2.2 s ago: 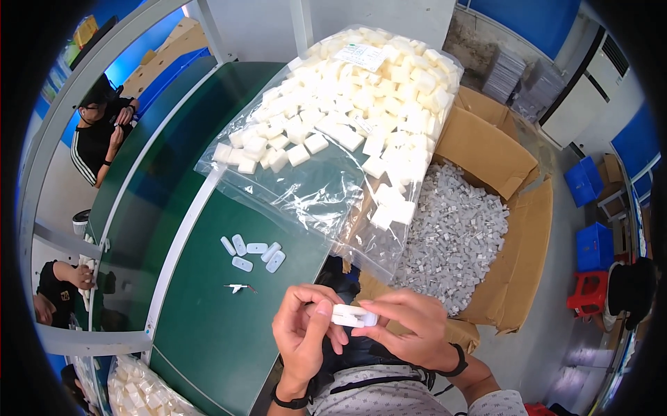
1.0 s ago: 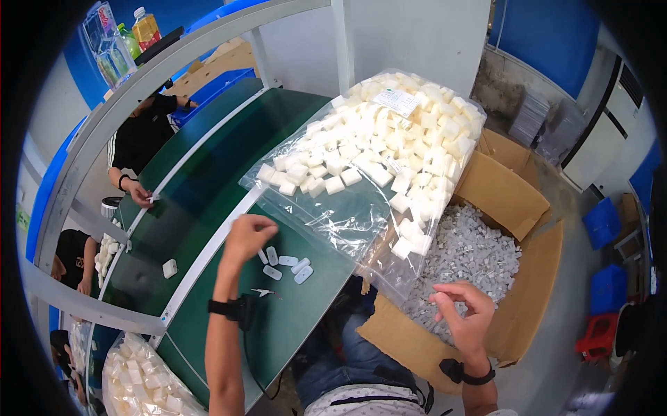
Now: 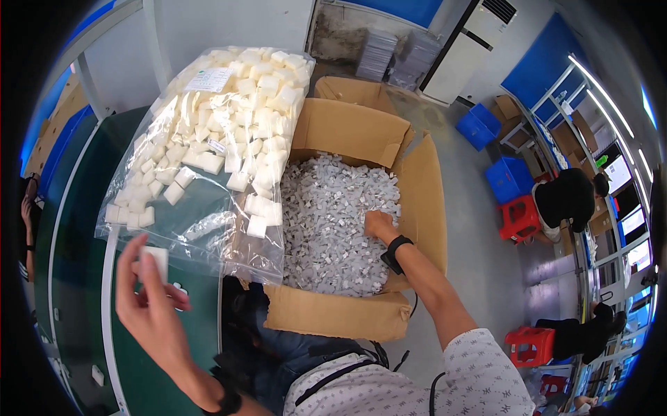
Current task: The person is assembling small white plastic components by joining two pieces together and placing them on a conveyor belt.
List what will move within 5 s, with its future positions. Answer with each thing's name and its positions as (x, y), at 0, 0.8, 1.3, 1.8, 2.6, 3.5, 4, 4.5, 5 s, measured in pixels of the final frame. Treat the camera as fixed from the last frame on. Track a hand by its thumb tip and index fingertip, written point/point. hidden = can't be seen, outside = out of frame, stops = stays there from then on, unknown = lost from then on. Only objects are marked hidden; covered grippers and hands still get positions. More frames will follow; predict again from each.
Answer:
white square block: (154, 264) (225, 330) (245, 356) (247, 348) (240, 353) hidden hidden hidden hidden
grey cap with white wired part: hidden hidden (326, 263) (270, 317) (260, 319) (267, 329) (253, 348) stops
left hand: (142, 256)/(143, 237) (214, 324)/(220, 312) (266, 336)/(256, 320) (268, 326)/(258, 313) (274, 332)/(242, 309) (254, 335)/(249, 331) (249, 342)/(245, 340) stops
right hand: (370, 229)/(371, 228) (368, 236)/(370, 234) (341, 245)/(339, 244) (288, 308)/(277, 288) (270, 330)/(263, 311) (271, 343)/(253, 320) (264, 358)/(243, 332) stops

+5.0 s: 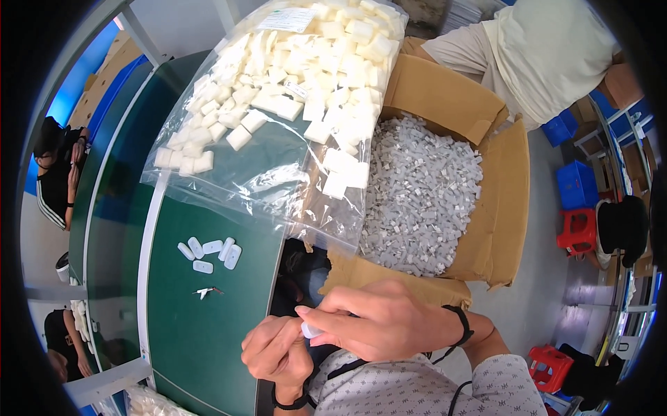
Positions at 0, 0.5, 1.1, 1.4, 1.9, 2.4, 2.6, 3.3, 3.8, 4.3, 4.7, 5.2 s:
white square block: hidden (265, 315) (265, 308) (252, 318) (290, 296) (290, 290) (295, 292) (300, 292) (298, 302) (304, 298) (305, 306) (296, 289)
grey cap with white wired part: (311, 330) (355, 263) (351, 274) (331, 302) (321, 304) (327, 303) (325, 302) (326, 312) (325, 298) (319, 303) (317, 312) (312, 297)
left hand: (299, 321)/(300, 317) (253, 312)/(244, 300) (256, 316)/(246, 288) (227, 328)/(231, 297) (294, 310)/(262, 287) (295, 303)/(267, 288) (298, 305)/(273, 287) (302, 304)/(275, 283) (294, 309)/(267, 297) (292, 322)/(270, 291) (266, 307)/(277, 304) (287, 304)/(274, 276)
right hand: (322, 343)/(307, 314) (357, 274)/(343, 225) (356, 273)/(330, 269) (334, 303)/(313, 296) (326, 299)/(306, 292) (333, 305)/(312, 300) (333, 300)/(313, 292) (329, 315)/(317, 304) (329, 293)/(311, 286) (309, 314)/(301, 288) (308, 323)/(300, 294) (340, 300)/(328, 260)

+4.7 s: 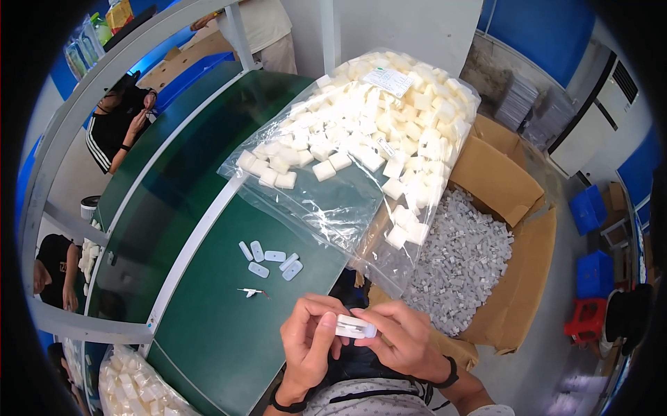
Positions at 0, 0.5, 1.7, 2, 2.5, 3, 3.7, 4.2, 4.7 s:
white square block: (349, 327) (357, 308) (150, 267) stops
grey cap with white wired part: (368, 331) (377, 314) hidden hidden hidden hidden hidden hidden hidden
white square block: (268, 178) (268, 178) (265, 167) (265, 165) (350, 297) (327, 314) (345, 313) (339, 338) (332, 345)
grey cap with white wired part: hidden hidden hidden hidden hidden hidden hidden (482, 222) (362, 319)
left hand: (328, 316)/(335, 317) (353, 316)/(350, 291) (284, 187)/(274, 172) (255, 179)/(253, 170) (326, 295)/(315, 268) (318, 315)/(312, 295) (340, 316)/(339, 299) (341, 313)/(349, 315) (366, 337)/(352, 314)
right hand: (354, 340)/(358, 313) (390, 324)/(393, 290) (484, 285)/(480, 279) (472, 230)/(472, 229) (440, 255)/(439, 252) (449, 251)/(450, 253) (452, 253)/(454, 255) (477, 232)/(483, 228) (375, 325)/(381, 313)

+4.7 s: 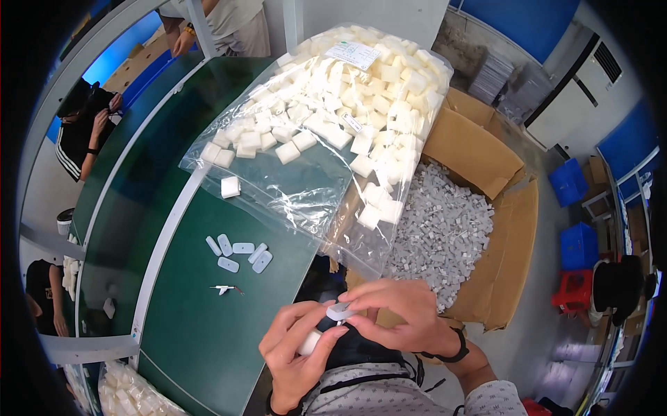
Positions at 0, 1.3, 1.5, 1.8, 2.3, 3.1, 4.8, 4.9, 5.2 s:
white square block: (310, 342) hidden hidden (301, 354) (310, 350) (307, 305) (325, 308) (328, 309) (337, 306)
grey cap with white wired part: (339, 311) (335, 342) (336, 343) (337, 332) (349, 330) (348, 322) (370, 308) (366, 305) (362, 307)
left hand: (346, 329)/(328, 307) (331, 333)/(328, 329) (332, 334)/(328, 331) (334, 330)/(328, 325) (328, 329)/(338, 327) (321, 314)/(299, 284) (331, 312)/(312, 297) stops
right hand: (353, 317)/(358, 304) (349, 347)/(345, 330) (349, 347)/(346, 332) (350, 342)/(343, 321) (362, 322)/(345, 320) (349, 335)/(347, 311) (365, 321)/(367, 295) (361, 319)/(363, 297) (352, 319)/(359, 296)

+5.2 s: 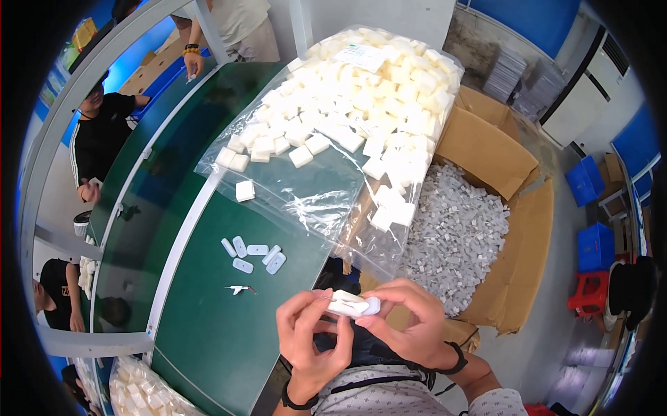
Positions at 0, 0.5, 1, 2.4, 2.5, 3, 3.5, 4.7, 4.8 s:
white square block: (347, 305) (339, 323) (345, 323) (128, 297) stops
grey cap with white wired part: (371, 306) (359, 324) (363, 325) hidden hidden hidden hidden hidden hidden
white square block: (245, 190) (245, 190) (245, 190) (245, 190) (252, 196) (285, 221) (341, 261) (341, 323) (342, 325)
left hand: (344, 313)/(327, 293) (311, 311)/(314, 307) (321, 309)/(320, 303) (244, 193)/(224, 187) (276, 177)/(250, 169) (258, 186)/(240, 181) (328, 241)/(347, 245) (365, 307)/(356, 301) (366, 306)/(359, 295)
right hand: (361, 318)/(368, 295) (357, 329)/(358, 309) (365, 324)/(363, 312) (450, 269)/(445, 264) (464, 272)/(462, 266) (535, 307)/(534, 295) (462, 194)/(462, 196) (405, 288)/(413, 280) (399, 292)/(408, 283)

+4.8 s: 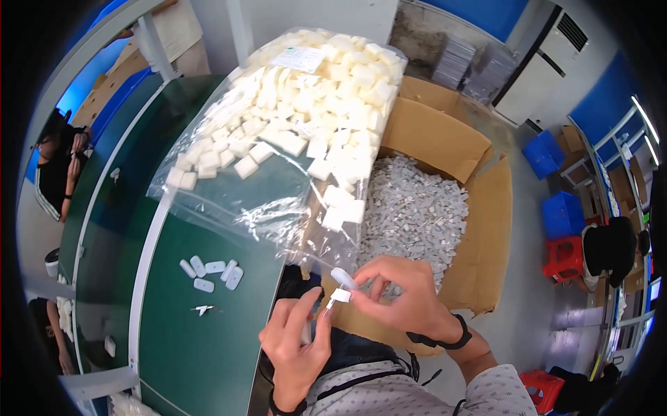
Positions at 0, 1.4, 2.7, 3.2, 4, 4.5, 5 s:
white square block: (306, 333) (277, 352) (267, 327) (274, 317) (292, 315) (299, 317) (296, 313)
grey cap with white wired part: (343, 282) (312, 345) (359, 281) (334, 304) (319, 327) (328, 309) (321, 315)
left hand: (326, 312)/(316, 302) (309, 337)/(304, 330) (239, 316)/(266, 303) (284, 320)/(266, 286) (299, 327)/(275, 301) (300, 323)/(276, 305) (294, 326)/(270, 296)
right hand: (356, 293)/(363, 283) (323, 353)/(323, 334) (359, 293)/(358, 271) (338, 314)/(332, 289) (321, 340)/(317, 313) (326, 324)/(324, 297) (316, 326)/(319, 303)

